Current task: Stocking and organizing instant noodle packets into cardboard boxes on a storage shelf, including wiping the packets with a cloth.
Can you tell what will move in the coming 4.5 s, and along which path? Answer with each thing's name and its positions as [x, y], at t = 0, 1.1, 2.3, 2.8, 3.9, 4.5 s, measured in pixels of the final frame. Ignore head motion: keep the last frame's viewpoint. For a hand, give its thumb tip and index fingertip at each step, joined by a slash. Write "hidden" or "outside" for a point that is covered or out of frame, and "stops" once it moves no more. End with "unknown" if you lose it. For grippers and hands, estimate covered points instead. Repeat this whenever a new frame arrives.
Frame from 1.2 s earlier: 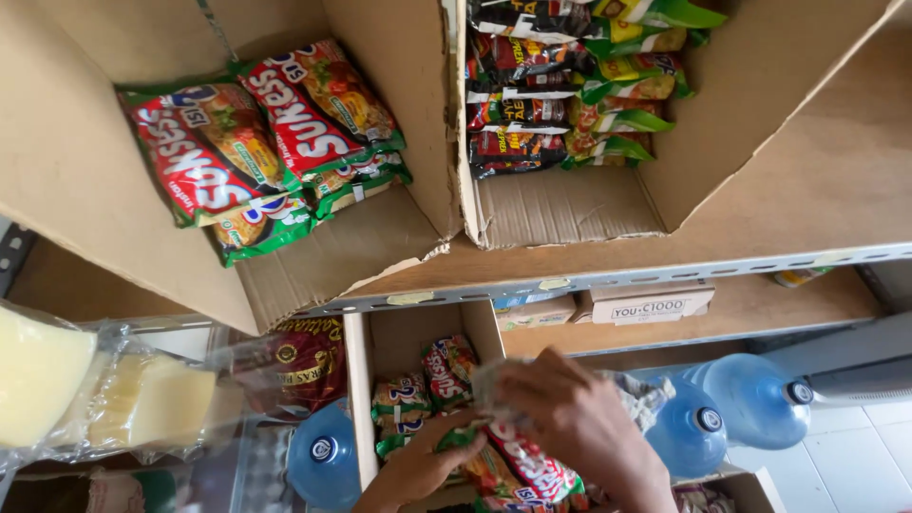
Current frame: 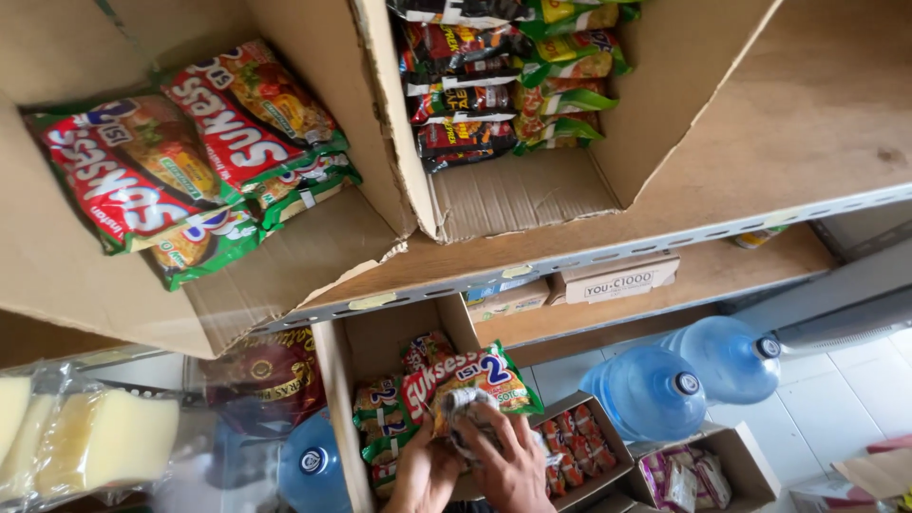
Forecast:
red and green Sukses noodle packet: [477, 385] [480, 410] [453, 421] [439, 413] [438, 435] [423, 412]
grey patterned cloth: [465, 416] [539, 450] [486, 414] [496, 419] [530, 457] [485, 462]
left hand: [429, 416]/[453, 404] [434, 436]/[430, 391] [406, 449]/[433, 389] [419, 455]/[389, 407] [355, 419]/[390, 405] [384, 441]/[400, 406]
right hand: [489, 440]/[482, 413] [545, 396]/[537, 383] [480, 429]/[487, 399] [486, 406]/[497, 384] [517, 409]/[511, 394] [427, 494]/[420, 475]

